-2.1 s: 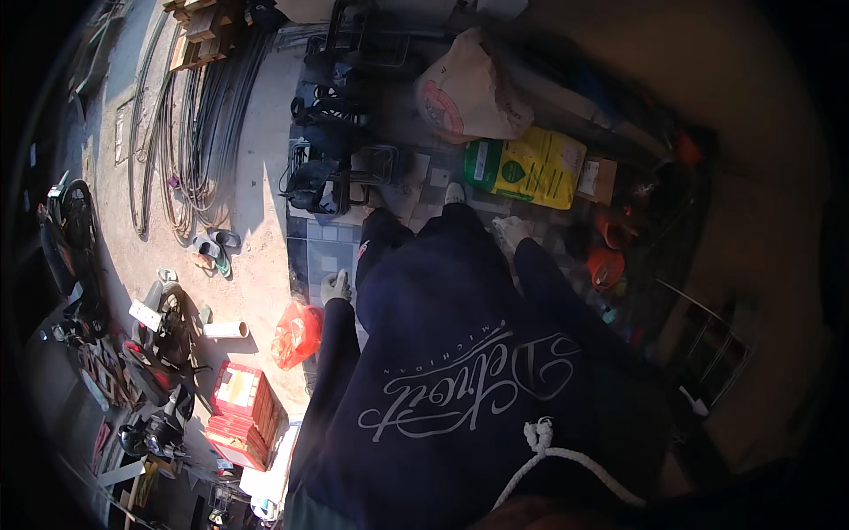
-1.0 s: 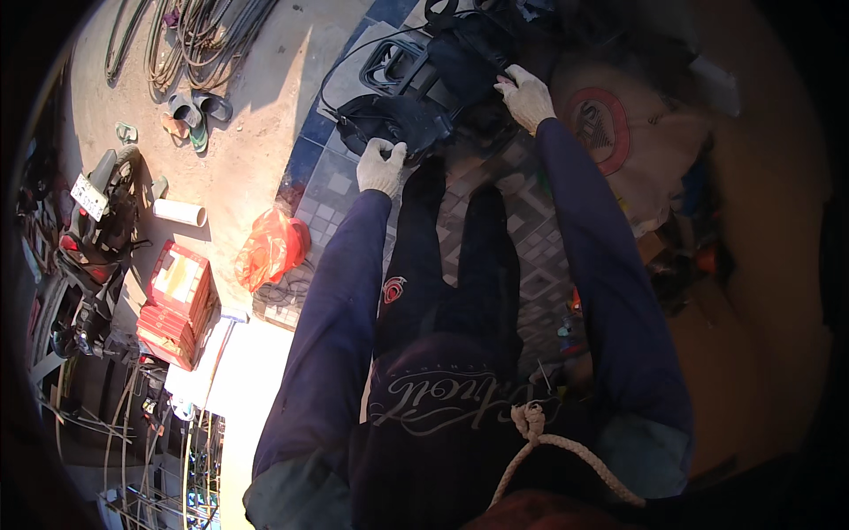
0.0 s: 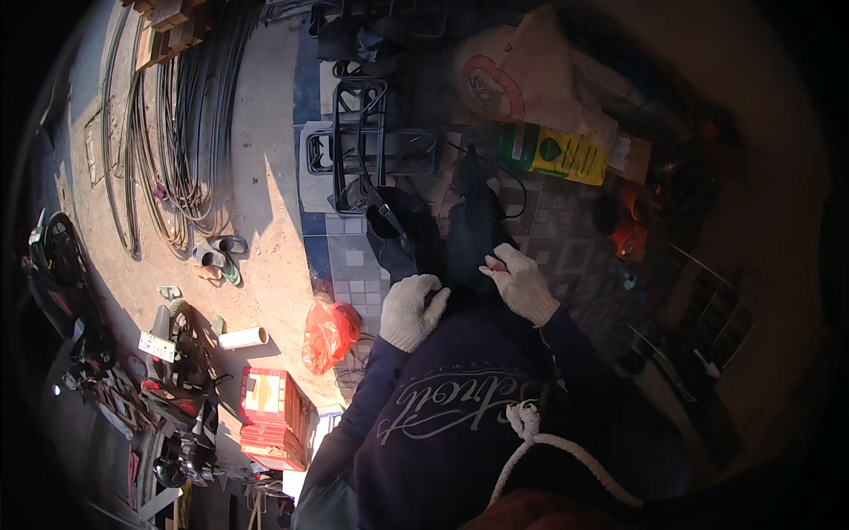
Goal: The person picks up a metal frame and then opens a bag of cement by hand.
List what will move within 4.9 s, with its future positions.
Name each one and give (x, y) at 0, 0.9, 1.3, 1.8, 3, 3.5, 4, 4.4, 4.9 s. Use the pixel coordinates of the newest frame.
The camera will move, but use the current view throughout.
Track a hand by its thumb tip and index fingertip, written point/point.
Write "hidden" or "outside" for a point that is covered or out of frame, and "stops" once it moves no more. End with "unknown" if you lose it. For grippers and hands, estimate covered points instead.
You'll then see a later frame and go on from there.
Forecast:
black pouch with thin strap: (402, 233) (668, 305) (680, 324) (687, 317) (728, 217) (682, 164) (662, 156) stops
black fabric bag: (474, 225) (651, 312) (662, 330) (663, 323) (701, 224) (659, 171) (640, 163) (645, 155) hidden
left hand: (444, 292)/(435, 285) (618, 304)/(635, 291) (633, 309)/(642, 311) (635, 313)/(638, 315) (574, 263)/(558, 250) (592, 281)/(576, 275) (603, 276)/(591, 272) (597, 282)/(584, 275) (536, 257)/(514, 254)
right hand: (493, 267)/(496, 265) (632, 309)/(651, 300) (644, 321)/(665, 315) (646, 321)/(651, 310) (703, 221)/(702, 217) (664, 164)/(664, 162) (645, 155)/(642, 155) (641, 165)/(640, 164) (602, 200)/(597, 197)

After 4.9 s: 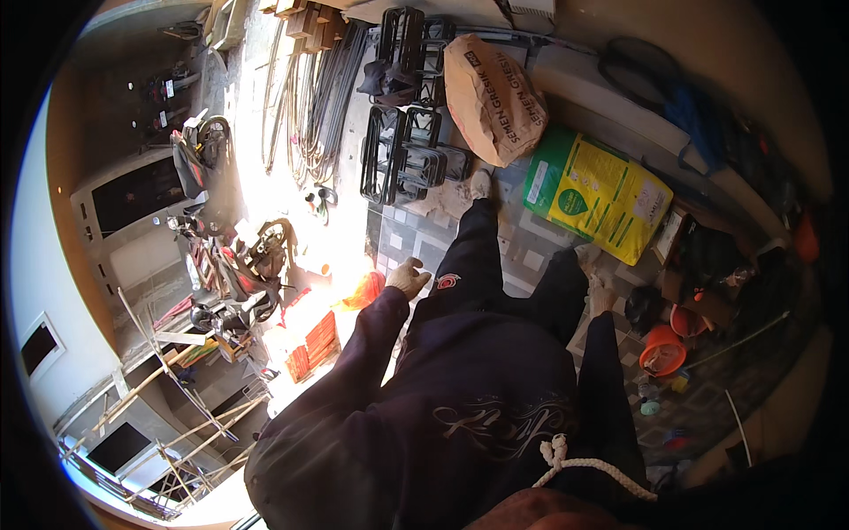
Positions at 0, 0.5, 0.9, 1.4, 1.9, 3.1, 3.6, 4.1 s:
dark gray cap: (387, 82) (387, 82) (373, 91) (369, 174) (575, 288) (706, 265) stops
left hand: (428, 275)/(418, 265) (398, 124)/(387, 110) (364, 101)/(361, 103) (377, 196)/(373, 200) (479, 333)/(475, 322) (403, 274)/(400, 268) (420, 313)/(414, 310) (406, 293)/(405, 292)
right hand: (597, 277)/(598, 274) (510, 284)/(510, 280) (513, 275)/(518, 269) (472, 249)/(473, 243) (546, 272)/(544, 261) (670, 297)/(666, 292) (543, 265)/(545, 263) (596, 271)/(594, 271)

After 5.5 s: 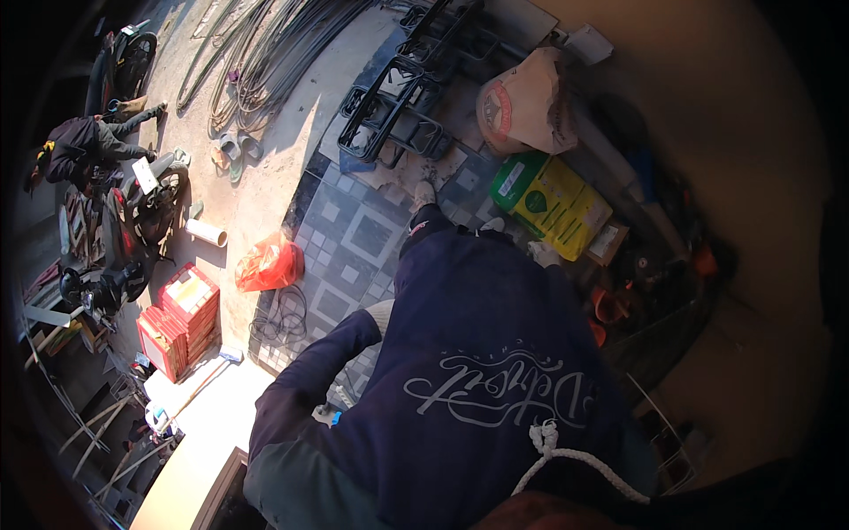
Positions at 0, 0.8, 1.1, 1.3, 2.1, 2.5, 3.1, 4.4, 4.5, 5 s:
left hand: (412, 326)/(422, 318) (391, 322)/(401, 317) (398, 317)/(408, 312) (394, 319)/(404, 315) (373, 318)/(383, 311) (364, 269)/(359, 265) (390, 213)/(382, 216) (554, 67)/(545, 66) (552, 68)/(543, 68) (552, 57)/(545, 61)
right hand: (529, 242)/(528, 244) (523, 248)/(522, 251) (528, 238)/(526, 240) (520, 234)/(518, 238) (542, 239)/(539, 241) (558, 181)/(558, 184) (542, 142)/(546, 137) (551, 160)/(556, 152) stops

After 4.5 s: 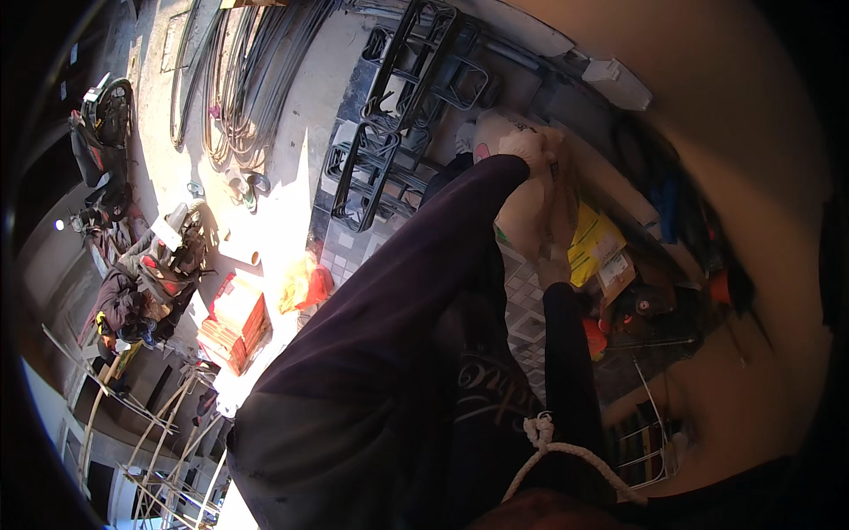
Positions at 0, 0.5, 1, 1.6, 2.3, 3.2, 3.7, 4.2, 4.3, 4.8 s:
brown paper cement bag: (533, 185) (530, 194) (526, 193) (519, 188) (523, 185) (522, 180) (521, 194) (493, 233) (485, 249) (434, 293)
left hand: (551, 156)/(541, 147) (550, 157)/(541, 151) (536, 155)/(527, 143) (481, 204)/(463, 196) (550, 168)/(539, 150) (557, 181)/(545, 160) (532, 182)/(523, 169) (498, 293)/(489, 287) (488, 304)/(480, 297) (408, 320)/(407, 319)
right hand: (542, 256)/(549, 247) (545, 258)/(548, 253) (553, 245)/(560, 241) (554, 227)/(540, 226) (548, 224)/(535, 222) (540, 228)/(533, 224) (534, 238)/(526, 227) (511, 282)/(500, 272) (506, 294)/(498, 284) (460, 323)/(460, 320)

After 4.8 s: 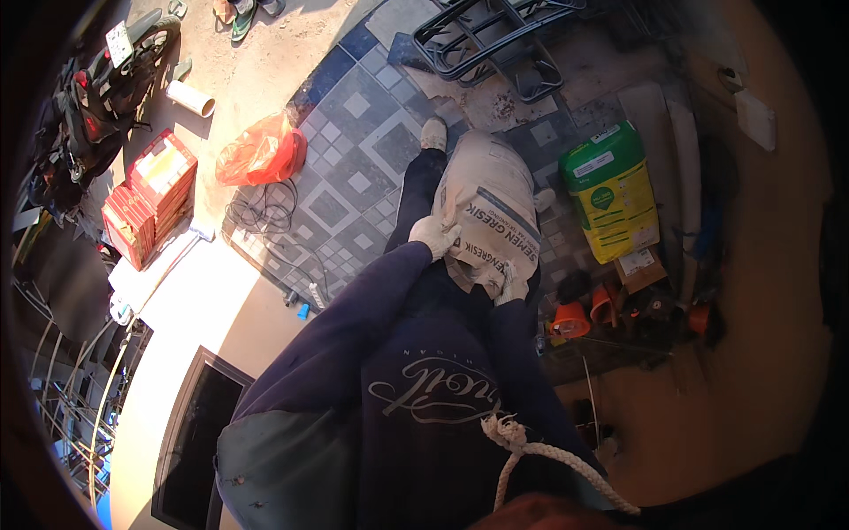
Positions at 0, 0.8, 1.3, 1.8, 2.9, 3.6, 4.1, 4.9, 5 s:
brown paper cement bag: (488, 209) (488, 225) (421, 209) (307, 162) (264, 84) (271, 84) (251, 17) outside outside
left hand: (457, 233)/(448, 231) (451, 230)/(452, 218) (388, 207)/(389, 199) (294, 155)/(296, 142) (237, 143)/(239, 139) (267, 130)/(269, 128) (217, 64)/(219, 63) outside outside
right hand: (512, 260)/(510, 257) (496, 267)/(501, 260) (440, 260)/(443, 257) (318, 190)/(327, 183) (272, 87)/(290, 78) (280, 76)/(295, 70) outside outside outside

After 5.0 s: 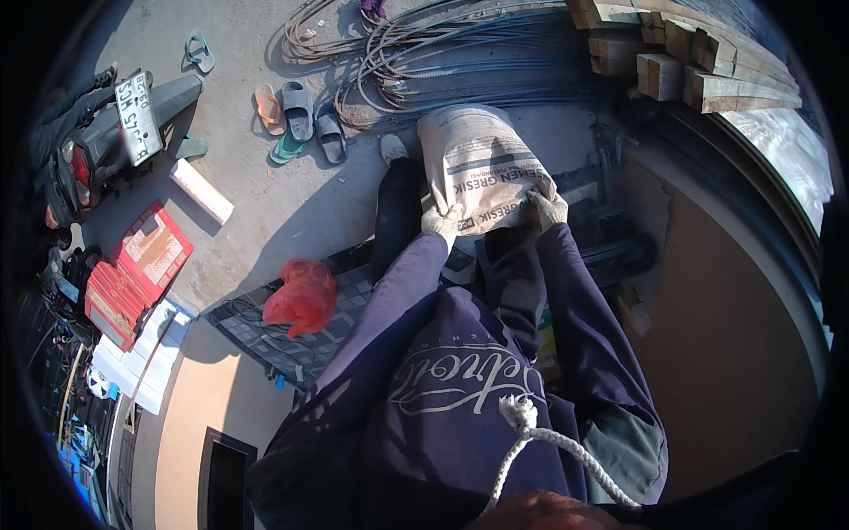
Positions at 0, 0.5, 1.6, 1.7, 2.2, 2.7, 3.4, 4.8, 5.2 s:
brown paper cement bag: (483, 168) (489, 159) (499, 159) (494, 160) (481, 155) (468, 157) (454, 164) (457, 161) (461, 159)
left hand: (463, 205)/(450, 195) (451, 178)/(449, 176) (429, 193)/(435, 196) (429, 197)/(433, 203) (452, 201)/(459, 219) (474, 203)/(482, 211) (456, 214)/(461, 216) (465, 205)/(464, 204) (462, 201)/(462, 201)
right hand: (534, 193)/(539, 185) (534, 168)/(536, 162) (505, 224)/(512, 225) (483, 229)/(491, 228) (459, 216)/(473, 211) (475, 213)/(479, 217) (481, 218)/(493, 217) (470, 223)/(473, 209) (468, 221)/(467, 212)

